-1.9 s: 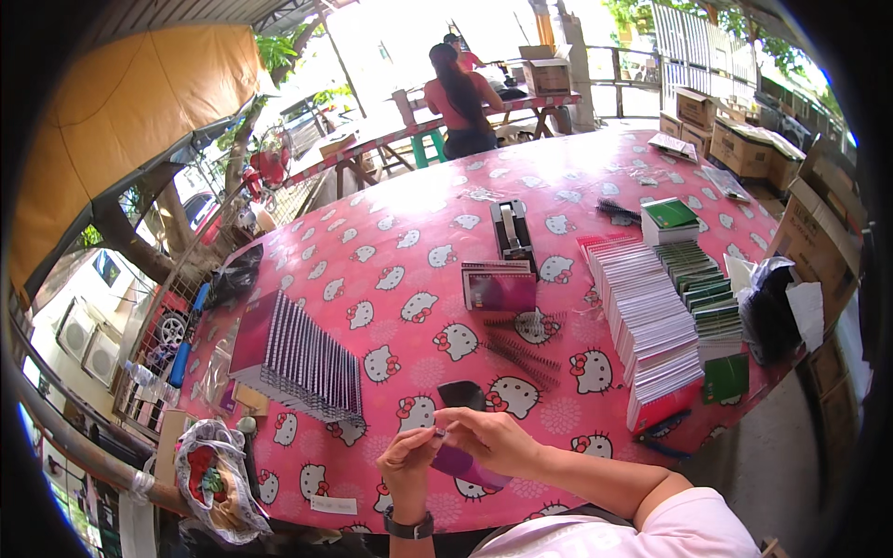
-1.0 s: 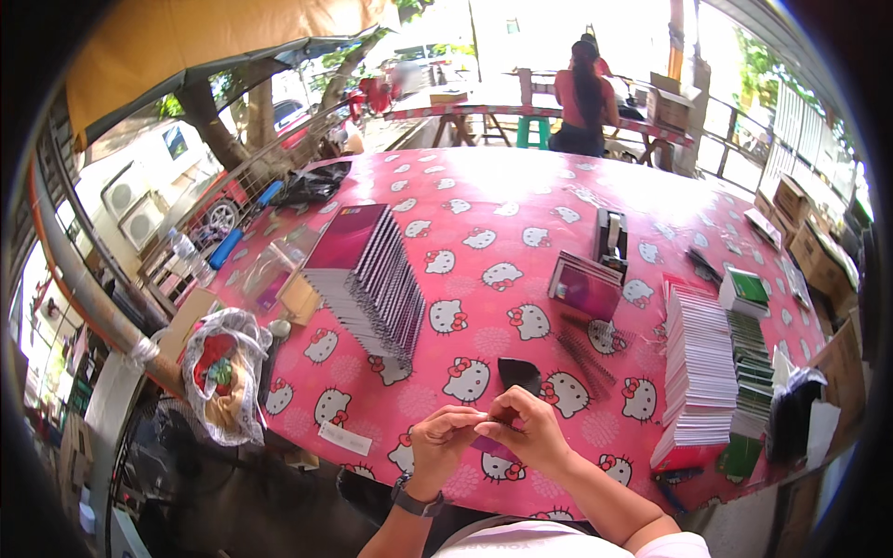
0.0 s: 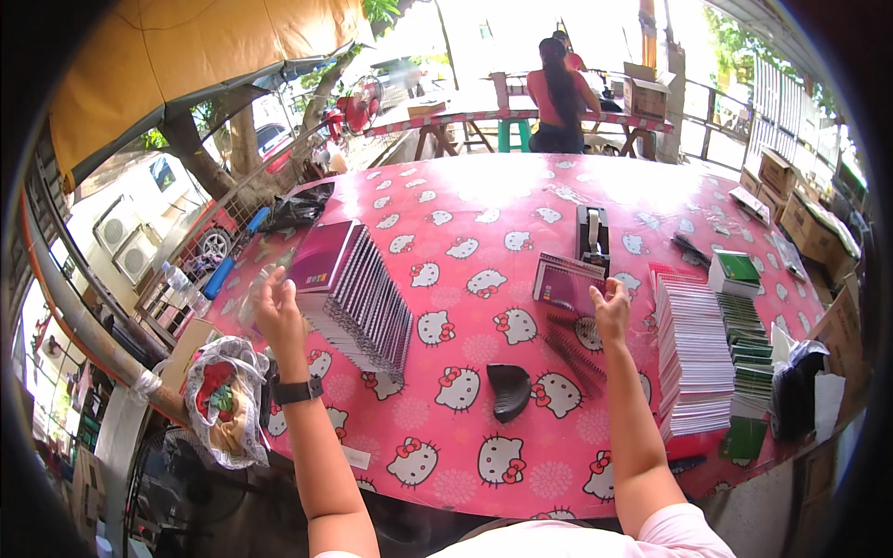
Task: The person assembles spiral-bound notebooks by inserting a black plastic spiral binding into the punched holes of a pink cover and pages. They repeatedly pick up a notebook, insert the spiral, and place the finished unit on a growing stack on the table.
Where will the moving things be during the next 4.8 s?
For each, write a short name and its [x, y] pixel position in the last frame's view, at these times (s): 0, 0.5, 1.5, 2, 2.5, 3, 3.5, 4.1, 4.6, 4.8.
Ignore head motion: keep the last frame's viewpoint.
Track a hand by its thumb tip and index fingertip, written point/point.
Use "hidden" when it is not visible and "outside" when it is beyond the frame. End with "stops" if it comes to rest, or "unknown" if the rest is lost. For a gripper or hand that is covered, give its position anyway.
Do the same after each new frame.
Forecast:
purple spiral notebook: [568, 287] [584, 290] [503, 428] [494, 428] stops
black spiral coil: hidden hidden [556, 347] [555, 407] [554, 408] [557, 424] [559, 420] [555, 425] [556, 430] [557, 421]
left hand: [289, 279]/[278, 267] [362, 293]/[333, 261] [505, 432]/[516, 416] [494, 433]/[508, 415] [497, 432]/[508, 417] [501, 433]/[509, 424] unknown
right hand: [593, 287]/[607, 280] [594, 288]/[604, 288] [558, 354]/[566, 341] [551, 405]/[546, 398] [553, 411]/[541, 405] [545, 432]/[533, 426] [545, 425]/[539, 413] [542, 427]/[536, 422] [540, 432]/[534, 423] [548, 434]/[534, 409]

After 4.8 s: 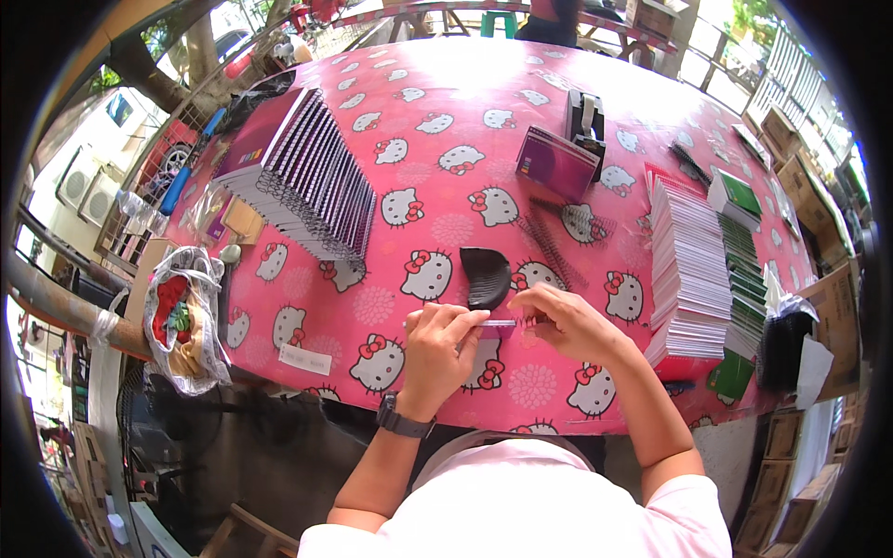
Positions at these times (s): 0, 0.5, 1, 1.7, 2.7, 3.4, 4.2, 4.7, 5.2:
purple spiral notebook: [467, 329] [440, 341] [444, 340] [454, 333] [452, 339] [480, 339] [495, 328] [498, 325] [474, 334]
black curved binding tool: [486, 276] [486, 276] [483, 272] [532, 286] [509, 311] [488, 305] [502, 274] stops
black spiral coil: [539, 319] [543, 319] hidden hidden [524, 355] [520, 346] [496, 305] [512, 312] [429, 235]
left hand: [478, 329]/[484, 316] [512, 335]/[510, 320] [524, 332]/[510, 327] [520, 346]/[505, 323] [478, 344]/[427, 282] [473, 343]/[450, 325] [473, 313]/[473, 301] [480, 315]/[477, 303] [470, 307]/[464, 295]
right hand: [528, 334]/[512, 304] [536, 326]/[522, 303] [506, 283]/[481, 255] [555, 292]/[538, 280] [516, 324]/[507, 312] [502, 316]/[492, 306] [495, 312]/[489, 290] [490, 317]/[492, 295] [470, 308]/[481, 294]

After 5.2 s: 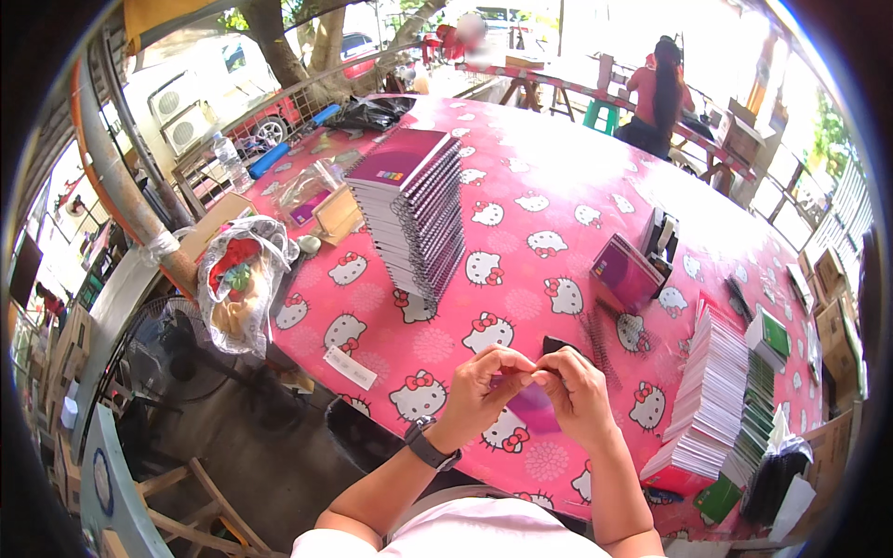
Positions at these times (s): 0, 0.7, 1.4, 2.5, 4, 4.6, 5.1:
purple spiral notebook: [527, 399] [413, 137] [403, 152] stops
purple spiral notebook: [625, 275] [625, 275] [625, 275] [490, 391] [487, 396] stops
black curved binding tool: [557, 346] [557, 346] [557, 346] [557, 346] [557, 346] [557, 346] [554, 367]
black spiral coil: [517, 305] [440, 168] [430, 158] stops
black spiral coil: hidden hidden hidden hidden [568, 401] [562, 407] [571, 428]
left hand: [529, 375]/[528, 364] [389, 146]/[373, 135] [294, 231]/[290, 212] [469, 387]/[457, 359] [512, 401]/[526, 393] [526, 409]/[529, 396] [534, 422]/[523, 416]
right hand: [531, 376]/[543, 368] [466, 103]/[478, 115] [560, 218]/[570, 206] [535, 391]/[538, 392] [551, 405]/[549, 393] [551, 402]/[548, 391] [553, 404]/[544, 355]

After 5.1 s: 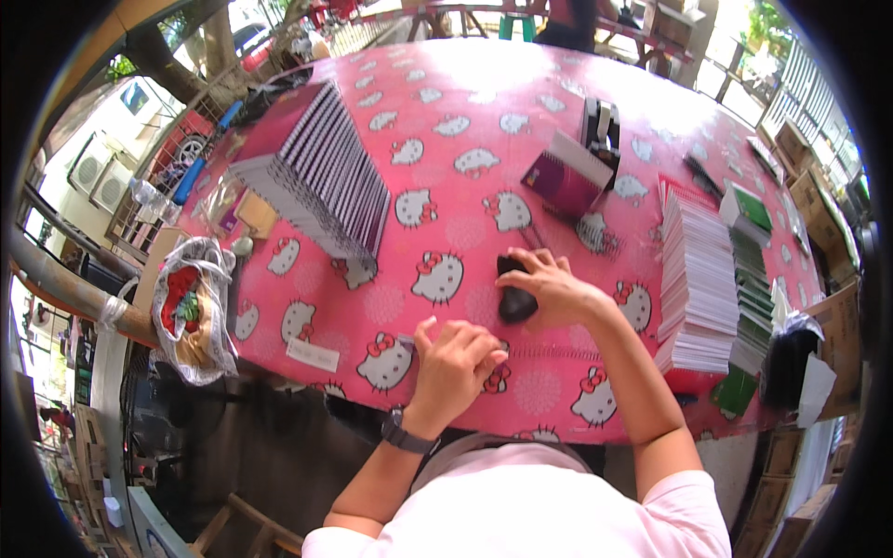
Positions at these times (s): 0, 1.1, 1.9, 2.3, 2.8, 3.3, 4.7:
purple spiral notebook: [453, 346] [451, 353] [455, 349] [460, 353] [470, 347] [483, 316] [486, 305]
black curved binding tool: [515, 290] [503, 337] [481, 338] [473, 321] [466, 317] [537, 226] [537, 226]
black spiral coil: [550, 352] [536, 368] [521, 363] [505, 360] [480, 338] [475, 288] [477, 275]
left hand: [508, 355]/[495, 352] [480, 363]/[464, 312] [434, 348]/[423, 327] [430, 343]/[422, 320] [429, 342]/[425, 317] [463, 294]/[465, 281] [456, 282]/[458, 272]
right hand: [528, 328]/[502, 279] [516, 353]/[498, 328] [493, 358]/[466, 336] [482, 335]/[474, 316] [469, 334]/[461, 307] [480, 299]/[477, 276] [452, 284]/[470, 266]

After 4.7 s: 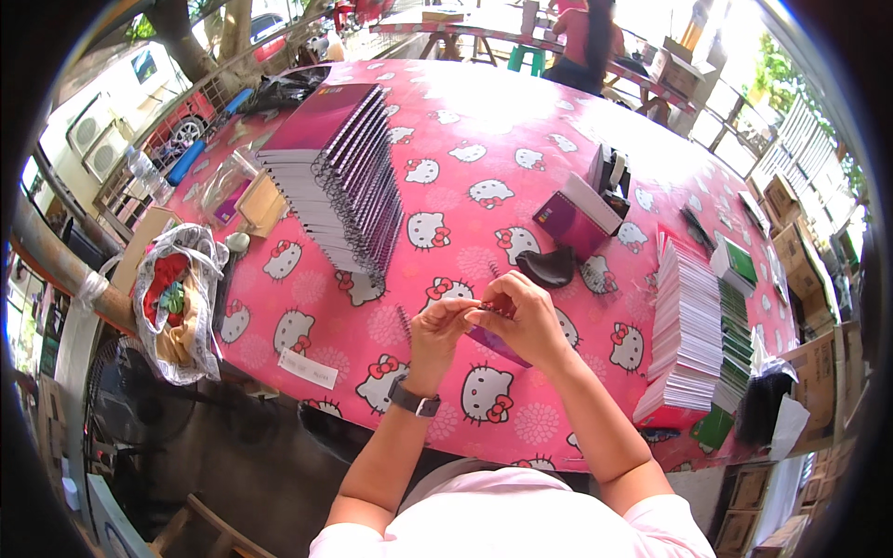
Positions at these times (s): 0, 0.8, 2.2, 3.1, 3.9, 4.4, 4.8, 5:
purple spiral notebook: [497, 338] [499, 343] [330, 113] [321, 113] stops
purple spiral notebook: [576, 218] [576, 218] [576, 218] [590, 200] [493, 338] [499, 337] [494, 338] [492, 338]
black spiral coil: [488, 307] [491, 309] [353, 115] stops
black spiral coil: hidden hidden hidden hidden hidden [539, 305] [546, 304] [551, 320]
left hand: [470, 312]/[473, 302] [481, 311]/[462, 299] [349, 135]/[337, 104] [510, 363]/[507, 324] [479, 337]/[465, 302] [491, 341]/[514, 324] [503, 340]/[517, 323] [508, 339]/[515, 324]
right hand: [470, 314]/[489, 299] [481, 307]/[490, 302] [458, 339]/[440, 322] [593, 215]/[605, 206] [521, 320]/[521, 317] [524, 295]/[538, 285] [536, 297]/[537, 279] [538, 320]/[532, 303]

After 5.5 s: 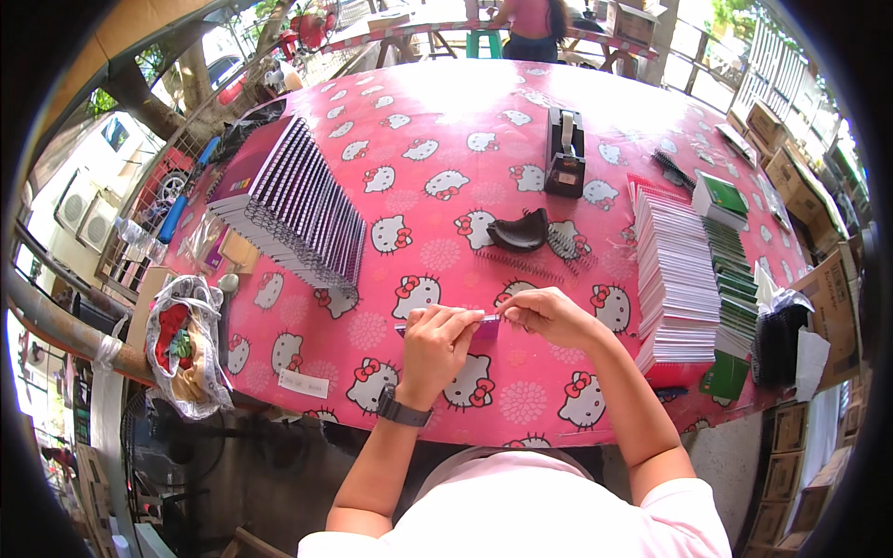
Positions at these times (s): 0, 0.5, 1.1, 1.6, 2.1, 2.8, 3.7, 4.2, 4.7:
purple spiral notebook: [455, 328] [447, 337] [447, 340] [456, 345] [456, 343] [446, 339] [446, 342] [420, 338] [373, 371]
black curved binding tool: [518, 232] [517, 229] [513, 332] [499, 323] [487, 314] [464, 309] [438, 314] [455, 276] [455, 276]
black spiral coil: [525, 318] [539, 353] [538, 357] [535, 353] [538, 337] [523, 337] [478, 329] [455, 304] [446, 317]
left hand: [478, 326]/[479, 316] [506, 340]/[493, 325] [480, 349]/[469, 339] [482, 350]/[468, 317] [483, 340]/[466, 321] [474, 344]/[437, 291] [454, 334]/[427, 321] [436, 313]/[434, 306] [430, 319]/[425, 315]
right hand: [510, 324]/[496, 306] [505, 242]/[540, 207] [529, 317]/[506, 321] [511, 310]/[498, 314] [507, 302]/[498, 310] [484, 298]/[479, 305] [460, 302]/[453, 296] [445, 314]/[448, 296] [422, 333]/[441, 308]

